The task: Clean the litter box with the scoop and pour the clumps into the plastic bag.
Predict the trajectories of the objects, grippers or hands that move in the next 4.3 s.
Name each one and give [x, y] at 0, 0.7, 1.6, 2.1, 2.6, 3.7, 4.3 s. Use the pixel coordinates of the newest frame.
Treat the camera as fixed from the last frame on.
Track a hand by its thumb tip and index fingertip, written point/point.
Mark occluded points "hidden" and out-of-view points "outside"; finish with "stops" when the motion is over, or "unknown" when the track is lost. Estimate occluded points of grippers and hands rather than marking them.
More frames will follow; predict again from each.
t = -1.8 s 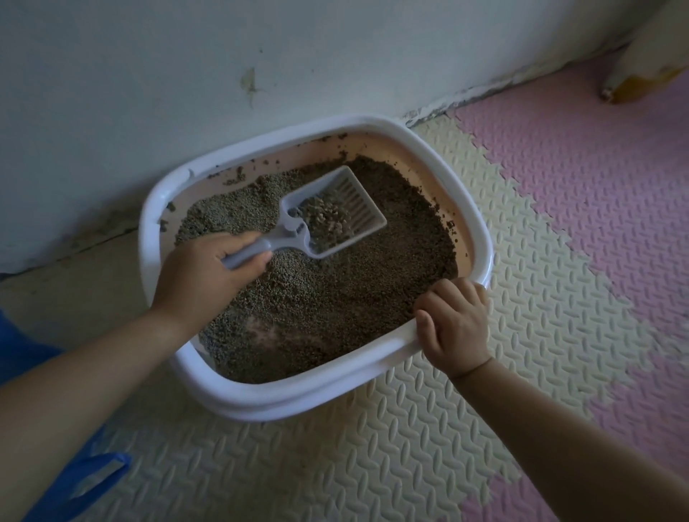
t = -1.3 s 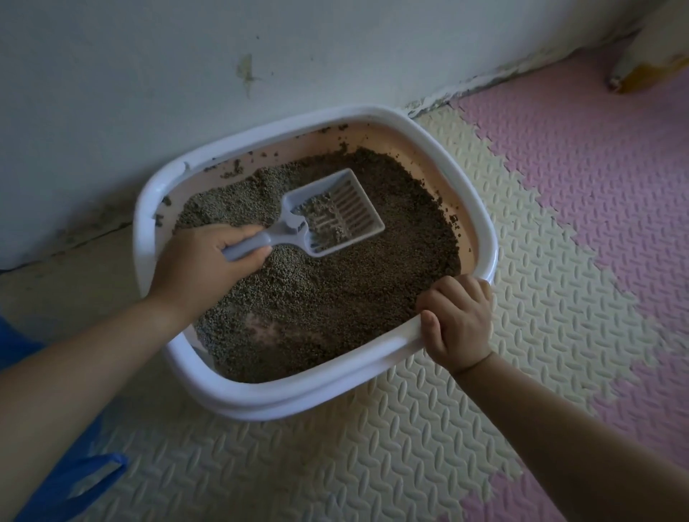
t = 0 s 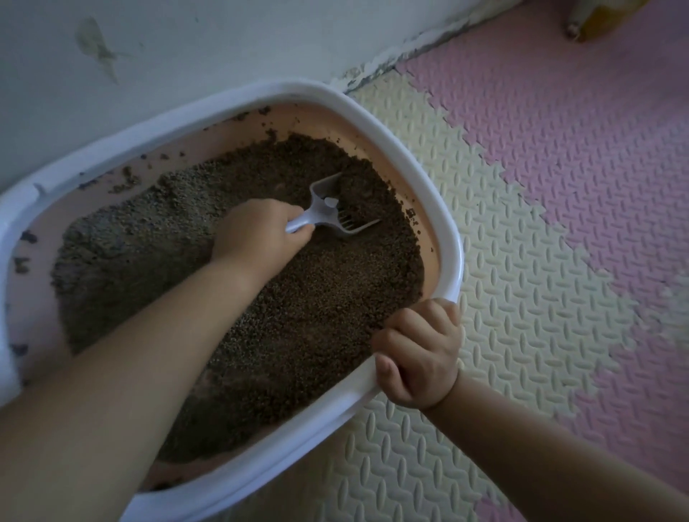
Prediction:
grey slotted litter scoop: [334, 208] [316, 206] [196, 273] [202, 294] [203, 307] [315, 312] [361, 264]
left hand: [308, 220]/[295, 226] [277, 241]/[265, 226] [131, 348]/[119, 313] [127, 363]/[115, 321] [124, 359]/[121, 319] [275, 322]/[262, 334] [330, 285]/[329, 289]
right hand: [384, 338]/[379, 337] [390, 334]/[380, 336] [379, 330]/[383, 340] [377, 340]/[392, 329] [396, 332]/[408, 323] [396, 327]/[409, 321] [401, 325]/[411, 321]

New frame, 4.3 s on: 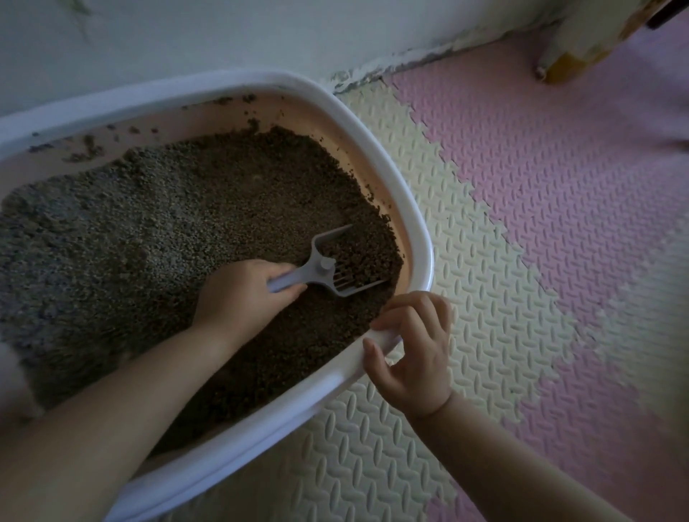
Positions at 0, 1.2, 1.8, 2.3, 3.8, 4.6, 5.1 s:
grey slotted litter scoop: [336, 264] [162, 241] [135, 296] [187, 324] [313, 236] [129, 236] [145, 240]
left hand: [303, 281]/[301, 286] [75, 309]/[70, 269] [45, 334]/[38, 302] [125, 313]/[143, 290] [266, 263]/[260, 240] [36, 277]/[41, 234] [60, 282]/[56, 231]

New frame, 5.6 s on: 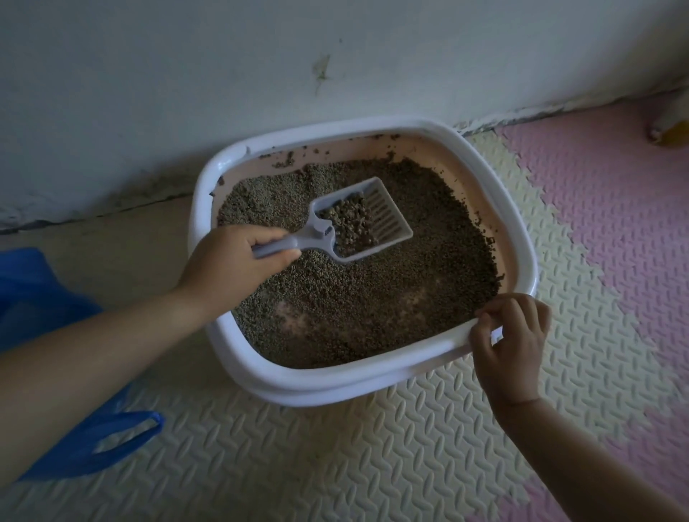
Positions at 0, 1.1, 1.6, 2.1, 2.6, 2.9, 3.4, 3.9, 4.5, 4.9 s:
grey slotted litter scoop: [343, 225] [354, 227] [353, 229] [327, 231] [288, 229] [194, 227] [33, 358] outside outside outside
blue plastic bag: [43, 323] [43, 323] [43, 323] [43, 323] [43, 323] [43, 323] [71, 377] [42, 382] outside outside
left hand: [300, 253]/[303, 237] [363, 292]/[365, 272] [370, 272]/[384, 270] [362, 277]/[368, 272] [241, 324]/[234, 276] [125, 318]/[106, 258] outside outside outside outside
right hand: [488, 313]/[482, 317] [361, 358]/[378, 335] [377, 334]/[392, 331] [371, 301]/[376, 294] [351, 294]/[350, 282] [284, 282]/[278, 273] [141, 360]/[123, 354] [55, 336]/[68, 336] [56, 330]/[49, 328] [74, 302]/[66, 329]

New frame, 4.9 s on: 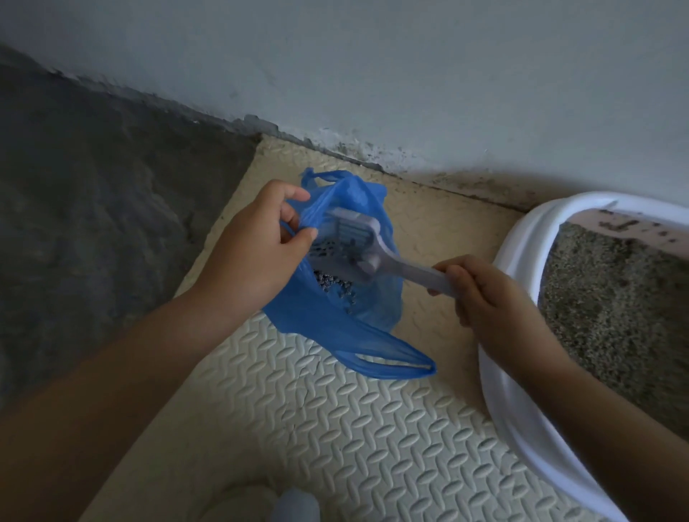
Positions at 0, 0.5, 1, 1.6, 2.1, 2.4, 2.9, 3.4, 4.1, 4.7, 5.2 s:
grey slotted litter scoop: [363, 252] [474, 274] [665, 351] outside outside outside outside outside outside outside [682, 473]
blue plastic bag: [339, 280] [391, 254] stops
left hand: [313, 226]/[308, 193] [374, 254]/[371, 208] [600, 324]/[592, 262] [591, 333]/[577, 333] [581, 332]/[572, 336] [588, 333]/[577, 336] [591, 332]/[580, 334] [589, 335]/[576, 337] [590, 334]/[578, 334] [592, 333]/[583, 333] [597, 331]/[587, 332]
right hand: [452, 265]/[432, 281] [601, 300]/[562, 319] outside outside outside outside outside outside outside outside outside

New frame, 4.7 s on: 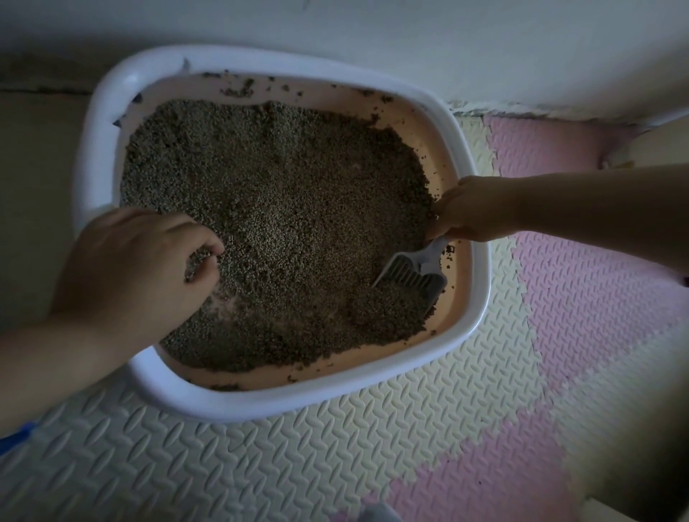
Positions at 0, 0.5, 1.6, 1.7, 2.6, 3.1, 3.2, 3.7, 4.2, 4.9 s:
grey slotted litter scoop: [415, 271] [355, 314] [273, 272] [312, 265] [320, 280] [324, 295] [336, 305] [306, 283] [241, 176] [322, 199]
left hand: [212, 253]/[217, 252] [213, 250]/[220, 249] [173, 218]/[152, 156] [172, 216]/[145, 155] [156, 209]/[124, 132] [149, 236]/[144, 156] [149, 236]/[145, 157] [152, 182]/[96, 108] [148, 183]/[96, 111] [141, 183]/[98, 111]
right hand: [440, 239]/[420, 241] [411, 297]/[393, 297] [339, 308]/[314, 294] [362, 309]/[345, 302] [370, 335]/[355, 302] [371, 340]/[356, 307] [384, 339]/[368, 309] [335, 298]/[329, 300] [251, 210]/[259, 215] [334, 263]/[331, 267]

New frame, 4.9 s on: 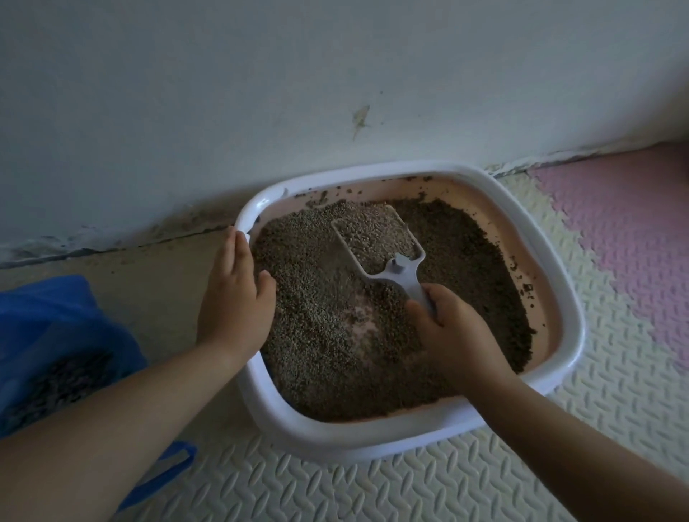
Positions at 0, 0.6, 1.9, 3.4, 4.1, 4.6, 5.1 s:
grey slotted litter scoop: [384, 251] [390, 263] [398, 270] [357, 243] [383, 255] [375, 271] [358, 311]
right hand: [404, 300]/[403, 305] [410, 318]/[406, 320] [423, 324]/[418, 316] [372, 279]/[373, 287] [410, 306]/[404, 290] [413, 317]/[402, 297] [410, 339]/[389, 322]

